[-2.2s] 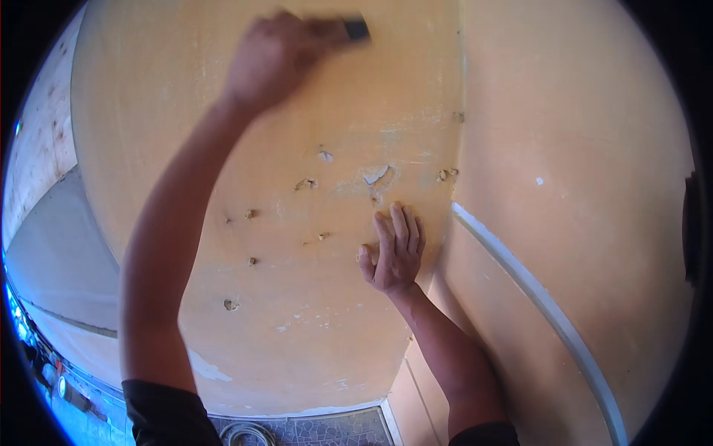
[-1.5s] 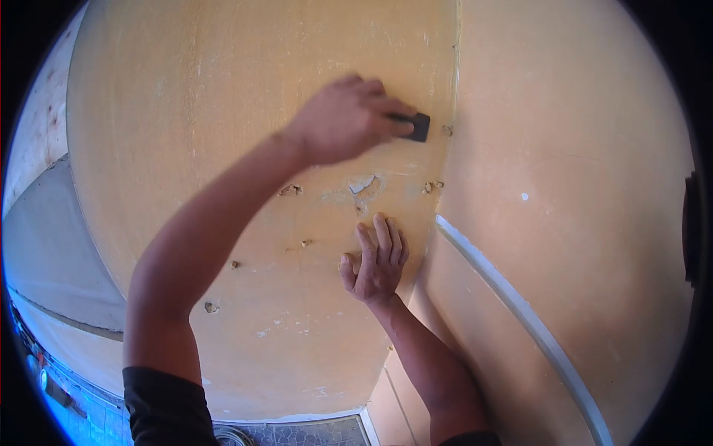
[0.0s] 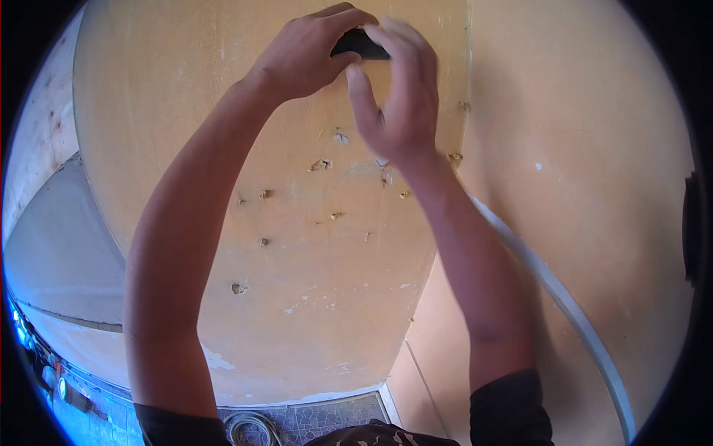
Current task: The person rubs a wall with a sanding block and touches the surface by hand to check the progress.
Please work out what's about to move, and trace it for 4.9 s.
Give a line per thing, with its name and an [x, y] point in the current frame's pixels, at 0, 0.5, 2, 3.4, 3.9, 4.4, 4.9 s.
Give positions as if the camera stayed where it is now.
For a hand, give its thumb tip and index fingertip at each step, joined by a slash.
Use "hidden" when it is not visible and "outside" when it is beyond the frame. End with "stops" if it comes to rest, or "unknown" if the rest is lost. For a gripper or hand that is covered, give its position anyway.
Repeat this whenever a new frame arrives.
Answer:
dark rectangular sanding block: [359, 43] [349, 44] outside [380, 6] [360, 35] [406, 36] [413, 13]
left hand: [360, 54]/[370, 28] [242, 50]/[251, 16] [214, 72]/[211, 34] [215, 82]/[215, 45] [212, 81]/[212, 50] stops
right hand: [355, 67]/[371, 32] [350, 66]/[356, 48] outside [374, 5]/outside [357, 40]/[367, 12] [406, 43]/[413, 19] [404, 14]/outside

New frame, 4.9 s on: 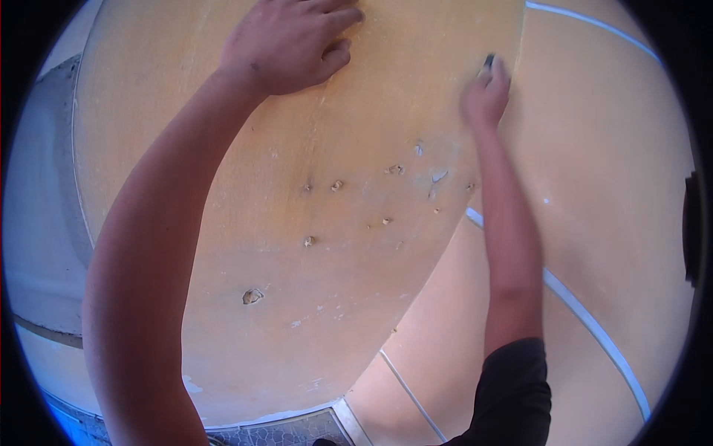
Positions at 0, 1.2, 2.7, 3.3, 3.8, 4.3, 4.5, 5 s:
dark rectangular sanding block: [487, 68] [469, 86] [448, 114] [450, 130] [462, 118] [461, 89] [472, 35] [444, 33]
left hand: [341, 38]/[351, 12] [337, 41]/[341, 17] [336, 46]/[338, 20] [333, 39]/[340, 18] [334, 45]/[339, 20] [334, 43]/[337, 18] [335, 48]/[339, 23] [327, 45]/[339, 18]
right hand: [483, 68]/[495, 56] [472, 89]/[479, 76] [448, 121]/[459, 100] [449, 134]/[458, 110] [461, 121]/[471, 102] [467, 89]/[471, 73] [473, 40]/[477, 30] [434, 29]/[443, 16]

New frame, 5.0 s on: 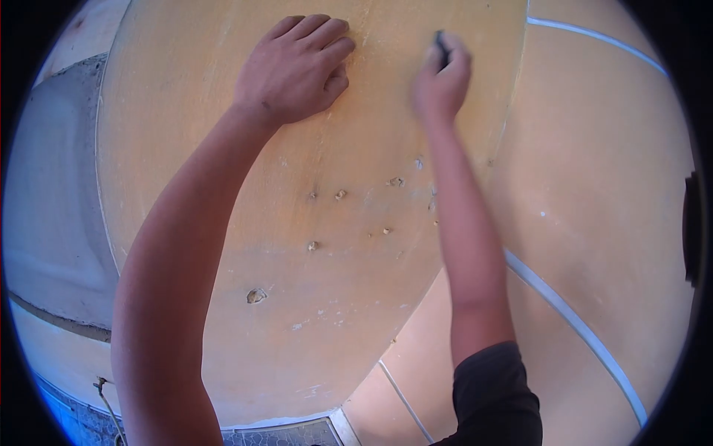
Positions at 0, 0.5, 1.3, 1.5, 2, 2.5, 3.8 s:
dark rectangular sanding block: [442, 52] [421, 52] [429, 42] [405, 41] [370, 39] [371, 57] [420, 44]
left hand: [333, 65]/[344, 40] [341, 67]/[351, 17] unknown
right hand: [432, 49]/[441, 36] [413, 54]/[421, 40] [419, 44]/[428, 27] [397, 43]/[409, 26] [368, 52]/[373, 25] [370, 66]/[373, 47] [405, 46]/[416, 28]

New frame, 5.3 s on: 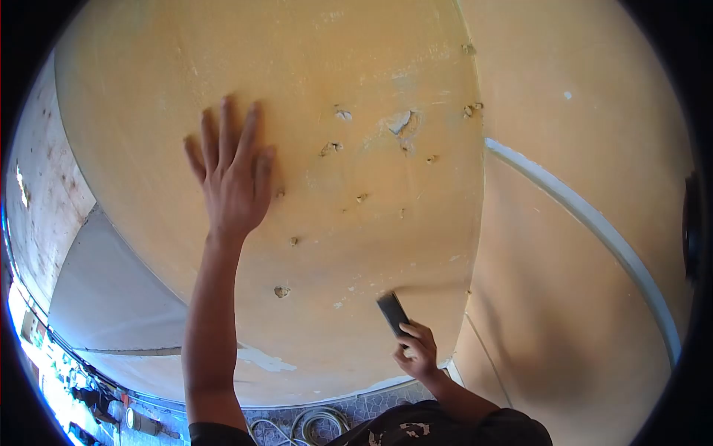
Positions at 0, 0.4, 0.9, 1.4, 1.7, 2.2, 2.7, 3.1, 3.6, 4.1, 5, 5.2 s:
dark rectangular sanding block: [397, 318] [432, 328] [463, 354] [446, 354] [437, 352] [427, 342] [390, 356] [372, 358] [382, 358] [389, 367] [411, 351] [431, 346]
left hand: [267, 147]/[253, 106] [352, 199]/[336, 127] [295, 202]/[253, 154] [363, 283]/[346, 241] [381, 298]/[366, 254] [411, 357]/[406, 330] [374, 356]/[367, 332] [353, 355]/[343, 328] [364, 351]/[355, 322] [383, 354]/[384, 328] [405, 342]/[389, 312] [398, 288]/[378, 243]
right hand: [401, 344]/[399, 337] [429, 353]/[432, 342] [460, 372]/[464, 362] [448, 371]/[450, 361] [446, 367]/[445, 357] [457, 354]/[446, 346] [423, 359]/[408, 356] [402, 360]/[385, 357] [402, 365]/[385, 361] [401, 360]/[381, 365] [404, 367]/[418, 351] [422, 357]/[435, 344]

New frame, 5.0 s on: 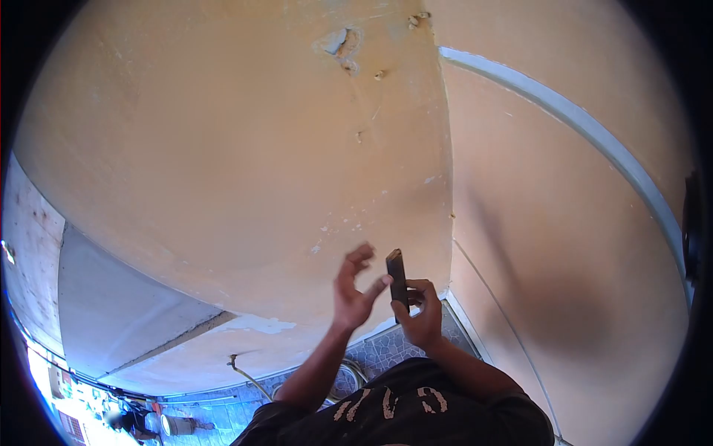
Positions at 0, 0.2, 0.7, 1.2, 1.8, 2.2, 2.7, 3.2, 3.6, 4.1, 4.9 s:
dark rectangular sanding block: [399, 285] [419, 277] [439, 256] [438, 237] [368, 125] [346, 139] [329, 119] [330, 109] [326, 107] [323, 123] [327, 152]
left hand: [389, 277]/[368, 247] [366, 217]/[334, 172] [371, 153]/[365, 102] [324, 182]/[327, 149] [215, 188]/[207, 155] [219, 164]/[219, 137] [229, 143]/[224, 127] [229, 143]/[224, 128] [223, 144]/[224, 127] [226, 143]/[215, 143] [228, 142]/[216, 144]
right hand: [395, 304]/[406, 284] [412, 291]/[424, 275] [434, 270]/[444, 256] [435, 250]/[447, 222] [361, 148]/[367, 109] [339, 158]/[345, 124] [326, 146]/[325, 115] [293, 145]/[336, 104] [276, 146]/[335, 100] [277, 163]/[333, 115] [282, 190]/[330, 146]

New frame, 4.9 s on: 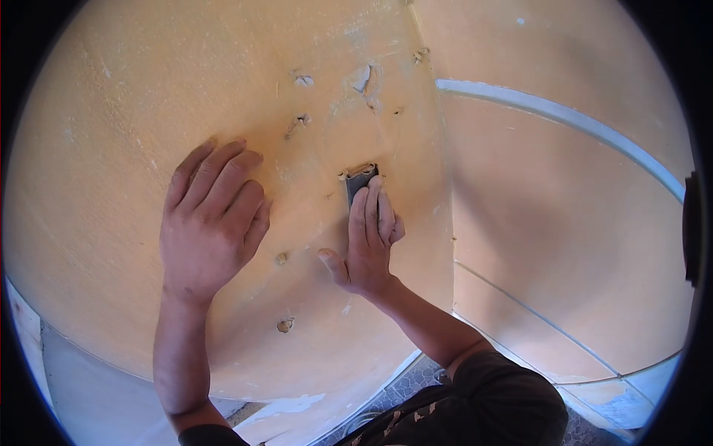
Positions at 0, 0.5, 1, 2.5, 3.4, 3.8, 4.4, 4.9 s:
dark rectangular sanding block: [363, 198] [367, 188] [369, 210] [367, 201] [368, 223] [368, 206] [371, 144] [366, 203]
left hand: [260, 198]/[247, 200] [260, 199]/[247, 203] [265, 202]/[250, 203] [290, 224]/[282, 222] [294, 227]/[284, 223] [295, 227]/[288, 221] [289, 219]/[279, 209] [291, 222]/[282, 210]
right hand: [321, 249]/[361, 192] [326, 239]/[367, 181] [329, 255]/[369, 203] [331, 247]/[369, 192] [326, 276]/[367, 222] [327, 250]/[369, 193] [317, 212]/[369, 149] [324, 266]/[365, 208]

